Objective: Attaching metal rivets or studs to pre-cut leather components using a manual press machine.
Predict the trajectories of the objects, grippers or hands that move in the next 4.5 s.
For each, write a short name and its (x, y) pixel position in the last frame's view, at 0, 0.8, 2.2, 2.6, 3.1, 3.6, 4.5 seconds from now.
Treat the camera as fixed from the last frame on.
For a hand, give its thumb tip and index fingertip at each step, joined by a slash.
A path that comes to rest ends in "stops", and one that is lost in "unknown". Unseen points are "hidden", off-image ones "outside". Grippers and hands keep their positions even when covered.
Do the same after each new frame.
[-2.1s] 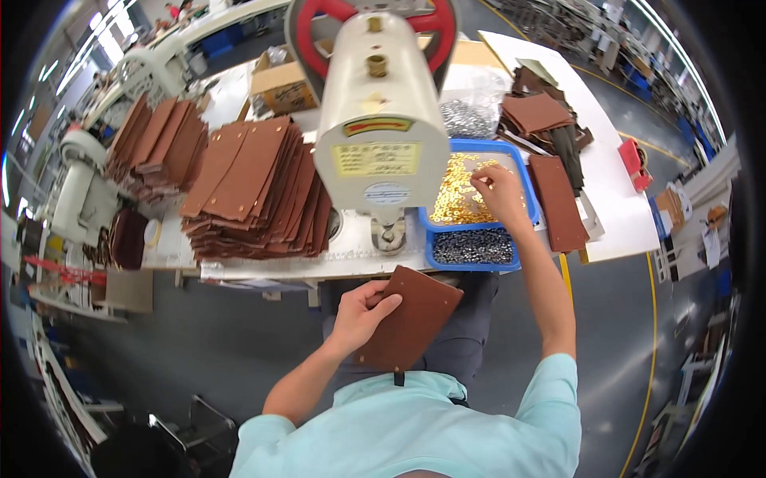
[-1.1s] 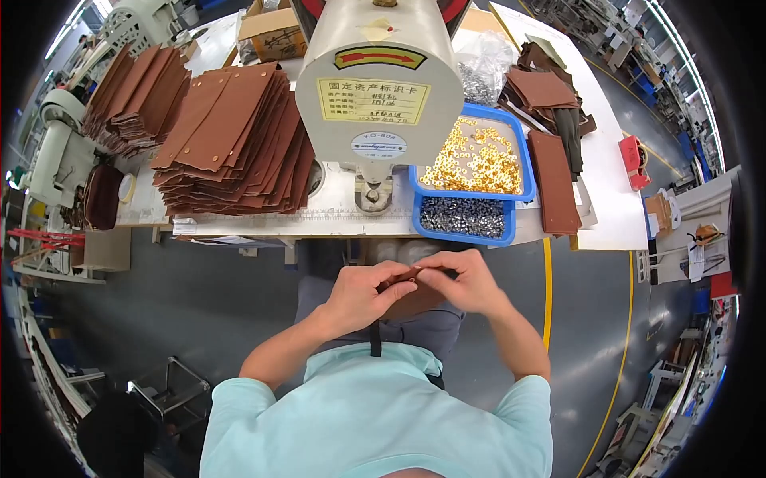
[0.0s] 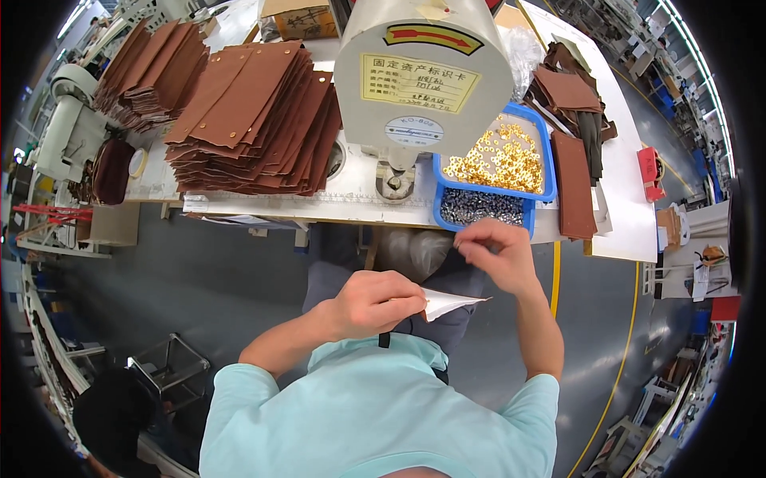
brown leather panel: (433, 304) (403, 287) (426, 304) (415, 295) (422, 286) (415, 295) (396, 272)
left hand: (417, 306)/(420, 303) (414, 309)/(421, 307) (413, 308)/(416, 302) (415, 305)/(420, 286) (426, 301)/(430, 259) (419, 301)/(425, 279) (385, 273)/(390, 251)
right hand: (465, 248)/(461, 240) (437, 310)/(433, 306) (424, 314)/(421, 299) (424, 297)/(423, 288) (426, 290)/(428, 284) (420, 288)/(422, 282) (496, 163)/(497, 158)

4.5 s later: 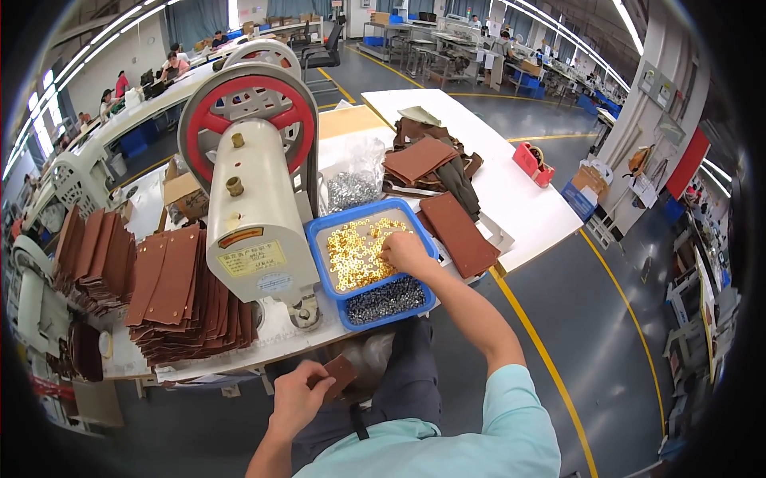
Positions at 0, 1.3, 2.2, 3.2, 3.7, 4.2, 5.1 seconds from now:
brown leather panel: (335, 376) (358, 364) (357, 373) (366, 382) (372, 381) (368, 377) (126, 259)
left hand: (327, 381)/(323, 363) (346, 374)/(343, 370) (349, 387)/(349, 386) (354, 388)/(353, 386) (355, 385)/(351, 380) (363, 392)/(353, 371) (110, 233)/(114, 226)
right hand: (386, 254)/(386, 250) (380, 316)/(374, 309) (369, 372)/(363, 369) (374, 382)/(364, 380) (369, 389)/(364, 378) (362, 381)/(355, 373) (394, 361)/(389, 352)

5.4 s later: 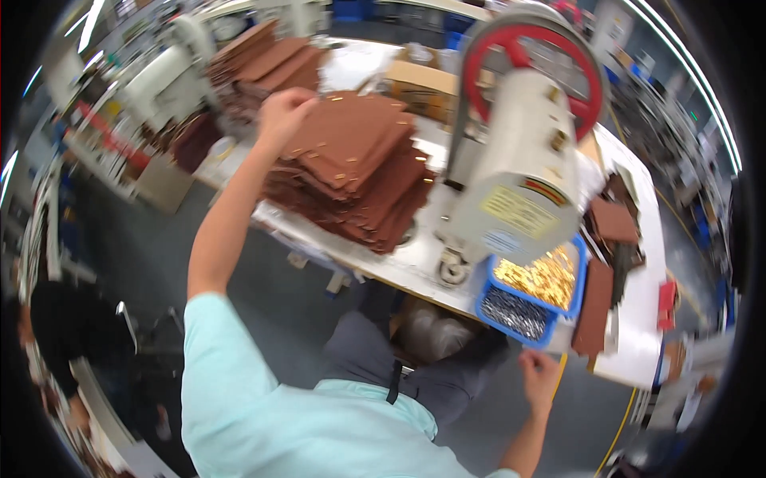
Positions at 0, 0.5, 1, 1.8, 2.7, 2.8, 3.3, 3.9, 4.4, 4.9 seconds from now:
brown leather panel: (594, 307) (599, 305) (605, 303) (474, 338) (474, 343) (484, 345) (487, 354) (479, 350) (496, 338) (496, 347)
left hand: (317, 101)/(315, 98) (385, 333)/(383, 329) (385, 329)/(383, 327) (447, 315)/(448, 308) (451, 312)/(457, 312) (455, 317)/(462, 316) (458, 323)/(464, 327) (452, 326)/(454, 324) (447, 338)/(457, 335) (447, 348)/(453, 350)
right hand: (526, 356)/(526, 352) (575, 315)/(601, 310) (579, 311)/(606, 305) (522, 300)/(521, 294) (508, 309)/(512, 302) (484, 323)/(492, 316) (469, 333)/(474, 327) (504, 332)/(503, 319) (500, 305)/(503, 304) (500, 309)/(504, 305)

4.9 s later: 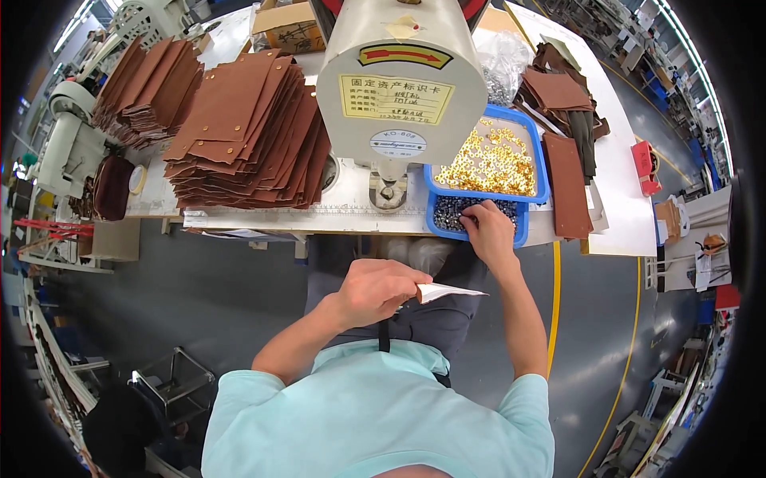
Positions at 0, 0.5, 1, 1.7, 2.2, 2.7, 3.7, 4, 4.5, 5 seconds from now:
brown leather panel: (433, 292) (419, 276) (430, 291) (428, 289) (417, 288) (414, 288) (408, 270) (423, 276) (409, 284) (427, 270)
left hand: (410, 284)/(414, 288) (417, 289)/(425, 287) (418, 293)/(423, 287) (428, 296)/(430, 285) (431, 303)/(431, 265) (412, 286)/(415, 259) (380, 250)/(381, 238) (398, 272)/(400, 241) (408, 280)/(412, 265) (397, 283)/(402, 280)
right hand: (465, 219)/(467, 213) (442, 269)/(438, 262) (438, 284)/(431, 278) (436, 299)/(431, 259) (424, 289)/(433, 259) (422, 283)/(412, 257) (445, 242)/(446, 236) (434, 254)/(438, 249) (419, 279)/(418, 270) (468, 215)/(469, 211)

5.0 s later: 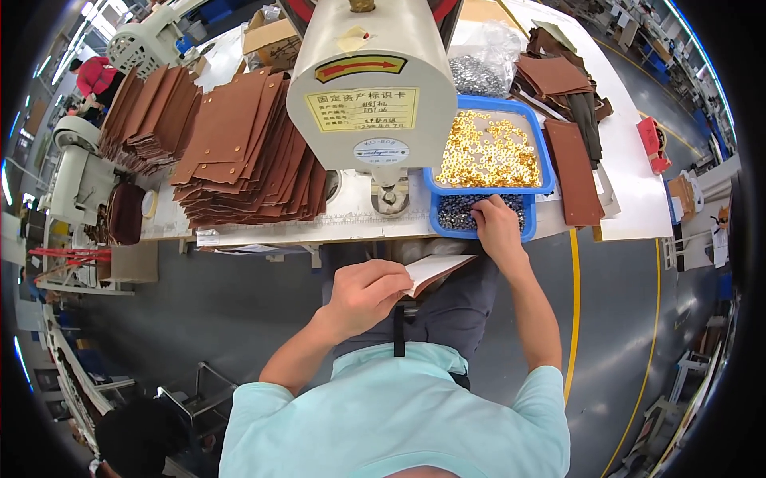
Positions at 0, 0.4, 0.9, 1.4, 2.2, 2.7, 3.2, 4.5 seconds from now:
brown leather panel: (431, 271) (422, 276) (408, 281) (414, 289) (414, 299) (417, 285) (415, 286) (415, 294)
left hand: (403, 286)/(406, 283) (408, 299)/(410, 298) (411, 312)/(412, 309) (411, 303)/(414, 299) (422, 311)/(427, 274) (364, 291)/(364, 276) (408, 264)/(411, 258) (418, 273)/(424, 259)
right hand: (474, 213)/(474, 208) (453, 256)/(451, 251) (425, 304)/(421, 303) (424, 301)/(419, 294) (420, 299)/(425, 292) (464, 282)/(464, 273) (483, 170)/(482, 165) (424, 270)/(427, 259)

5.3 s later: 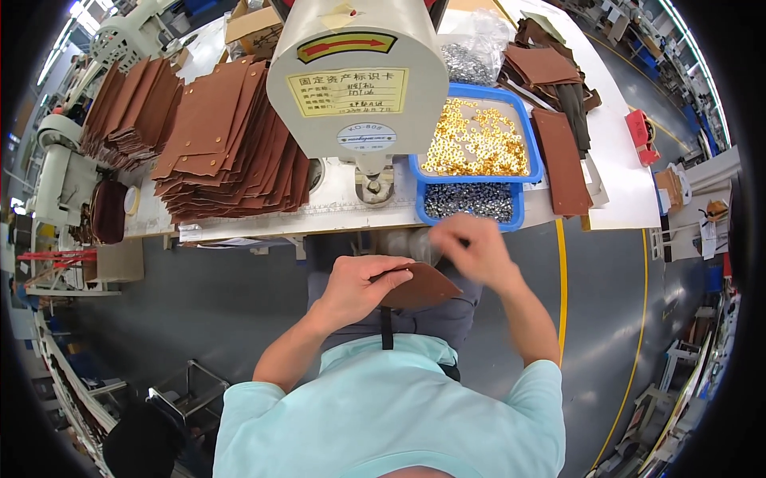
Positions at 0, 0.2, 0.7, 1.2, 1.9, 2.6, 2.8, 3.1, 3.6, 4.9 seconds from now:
brown leather panel: (419, 287) (421, 283) (404, 283) (391, 276) (391, 281) (422, 300) (415, 292) (416, 279) (401, 261) (410, 264)
left hand: (405, 276)/(410, 258) (407, 280)/(410, 267) (404, 294)/(406, 291) (412, 308)/(414, 302) (405, 296)/(410, 293) (407, 304)/(414, 292) (414, 303)/(431, 270) (407, 286)/(424, 244) (386, 268)/(393, 227) (398, 264)/(399, 254)
right hand: (440, 240)/(440, 231) (471, 204)/(469, 197) (468, 208)/(468, 204) (429, 299)/(426, 296) (425, 296)/(419, 291) (419, 307)/(426, 296) (422, 300)/(427, 294) (444, 226)/(443, 216) (470, 157)/(471, 158) (457, 222)/(453, 211)

